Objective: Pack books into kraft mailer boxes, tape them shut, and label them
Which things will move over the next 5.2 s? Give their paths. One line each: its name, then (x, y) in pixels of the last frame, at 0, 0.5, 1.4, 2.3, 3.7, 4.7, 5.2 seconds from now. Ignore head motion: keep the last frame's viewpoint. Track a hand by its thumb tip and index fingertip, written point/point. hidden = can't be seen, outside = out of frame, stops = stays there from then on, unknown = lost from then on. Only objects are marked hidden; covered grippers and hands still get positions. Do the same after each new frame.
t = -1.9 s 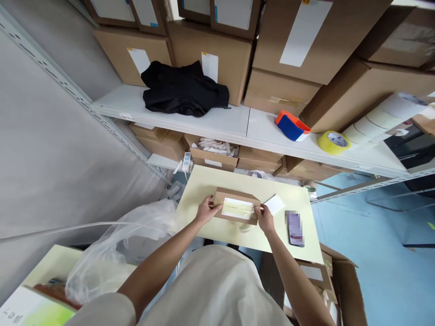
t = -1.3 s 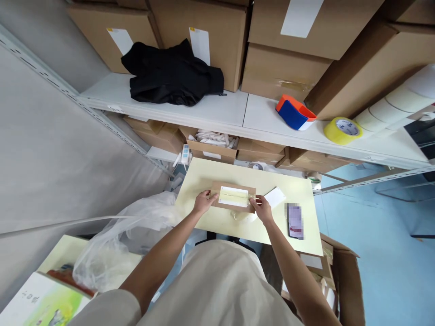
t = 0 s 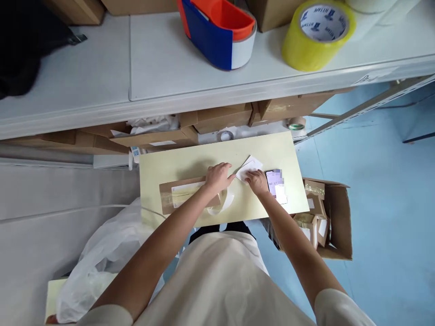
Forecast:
white adhesive label: (249, 168) (244, 164) (220, 153) (196, 207) (119, 278) (202, 217) (188, 219)
label backing paper: hidden hidden hidden hidden (119, 279) (118, 160) hidden
left hand: (234, 176)/(232, 168) (244, 161)/(245, 160) (241, 162)/(239, 168) (185, 219)/(187, 211) (128, 315)/(140, 314) (113, 164)/(118, 168) unknown
right hand: (247, 179)/(244, 177) (243, 179)/(249, 168) (243, 173)/(242, 171) (202, 219)/(202, 203) (139, 319)/(141, 296) (212, 237)/(216, 233) (199, 235)/(203, 231)

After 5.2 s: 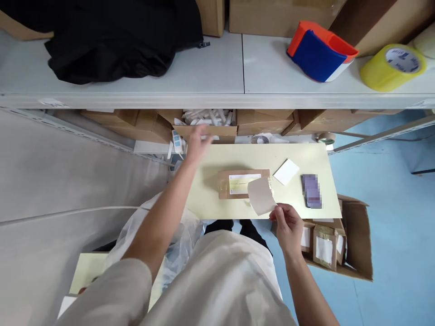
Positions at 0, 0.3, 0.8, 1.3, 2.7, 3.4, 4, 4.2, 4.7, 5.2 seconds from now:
kraft mailer box: (242, 184) (242, 184) (242, 184) (242, 184) (243, 181) (243, 178) (245, 181) (245, 183) (318, 222) (368, 253)
white adhesive label: (261, 196) (254, 190) (254, 193) (243, 183) (244, 177) (245, 176) (248, 180) (246, 183) (320, 224) (378, 256)
right hand: (277, 208)/(273, 208) (274, 205)/(269, 207) (286, 201)/(282, 201) (265, 187)/(265, 183) (262, 201)/(264, 189) (268, 185)/(267, 181) (270, 188)/(265, 181) (270, 190)/(265, 186) (388, 277)/(373, 258) outside

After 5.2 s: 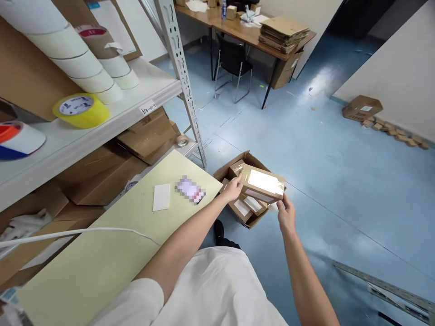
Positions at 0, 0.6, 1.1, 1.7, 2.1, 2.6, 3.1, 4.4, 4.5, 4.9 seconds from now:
kraft mailer box: (262, 183) (253, 175) stops
white adhesive label: (263, 181) (253, 175) stops
orange and blue tape dispenser: (14, 140) (14, 140) (14, 140) (14, 140) outside (32, 260) (78, 284) (55, 306) (58, 302) (67, 296)
thin white tape roll: (29, 139) (29, 139) (29, 139) (29, 139) (17, 138) (60, 248) (107, 269) (129, 233) (132, 229) (136, 217)
left hand: (244, 185)/(242, 173) (180, 225)/(182, 219) (147, 250)/(151, 243) (132, 219)/(136, 213) outside (22, 281)/(25, 273) (61, 315)/(68, 298) (63, 310)/(85, 300) (64, 306)/(86, 296) (73, 294)/(93, 286)
right hand: (278, 199)/(281, 191) (225, 207)/(226, 203) (187, 209)/(189, 197) (162, 195)/(162, 191) unknown

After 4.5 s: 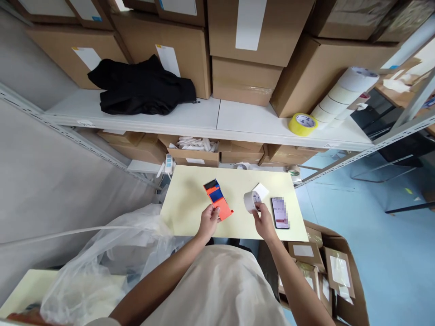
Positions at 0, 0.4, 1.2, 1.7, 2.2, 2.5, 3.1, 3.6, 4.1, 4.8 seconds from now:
orange and blue tape dispenser: (217, 200) (222, 202) (237, 193) (253, 194) (244, 187) (249, 182) (241, 208) (240, 207) (236, 211) (236, 211)
thin white tape roll: (253, 201) (258, 197) (265, 110) stops
yellow tape roll: (302, 124) (302, 124) (302, 124) (302, 124) (302, 124) (302, 124) (302, 124) (302, 124) (302, 124) (241, 176)
left hand: (221, 206)/(220, 210) (226, 205)/(225, 209) (238, 196)/(239, 196) (244, 192)/(246, 193) (232, 188)/(237, 188) (229, 188)/(233, 187) (235, 209)/(235, 209) (233, 205)/(234, 204) (273, 150)/(274, 146) (247, 189)/(243, 183)
right hand: (254, 210)/(251, 206) (261, 205)/(256, 203) (270, 154)/(283, 134) (263, 192)/(256, 181) (258, 187)/(252, 174) (257, 186)/(252, 177) (244, 213)/(246, 207) (244, 214)/(245, 207) (301, 136)/(300, 127) unknown

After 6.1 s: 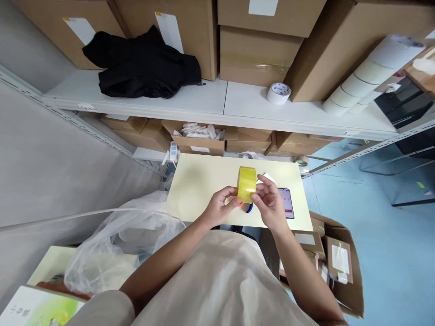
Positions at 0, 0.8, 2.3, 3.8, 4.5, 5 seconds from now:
yellow tape roll: (247, 185) (251, 186) (259, 189) (249, 179) (254, 179) (259, 182)
left hand: (241, 200)/(243, 195) (247, 199)/(247, 190) (245, 206)/(242, 175) (248, 196)/(251, 197) (255, 197)/(252, 200) (259, 201)/(259, 205)
right hand: (255, 196)/(259, 177) (253, 208)/(251, 197) (266, 193)/(267, 179) (245, 196)/(256, 167) (256, 199)/(262, 179) (256, 195)/(265, 185)

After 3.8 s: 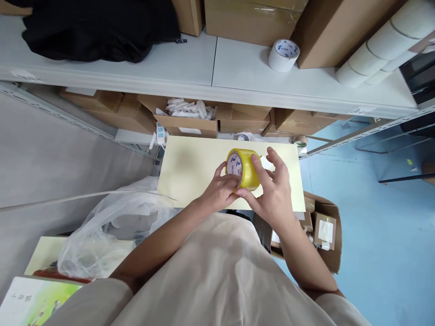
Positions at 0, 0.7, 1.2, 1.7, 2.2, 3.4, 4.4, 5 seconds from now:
yellow tape roll: (243, 169) (249, 169) (255, 173) (256, 173) (257, 172) (244, 188) stops
left hand: (241, 188)/(245, 188) (249, 188)/(246, 192) (254, 193)/(253, 197) (253, 193)/(255, 198) (253, 192)/(257, 197) (249, 209)/(243, 208) stops
right hand: (237, 192)/(251, 156) (250, 194)/(259, 172) (250, 191)/(261, 179) (256, 186)/(263, 176) (259, 184)/(264, 175) (267, 188)/(266, 191) stops

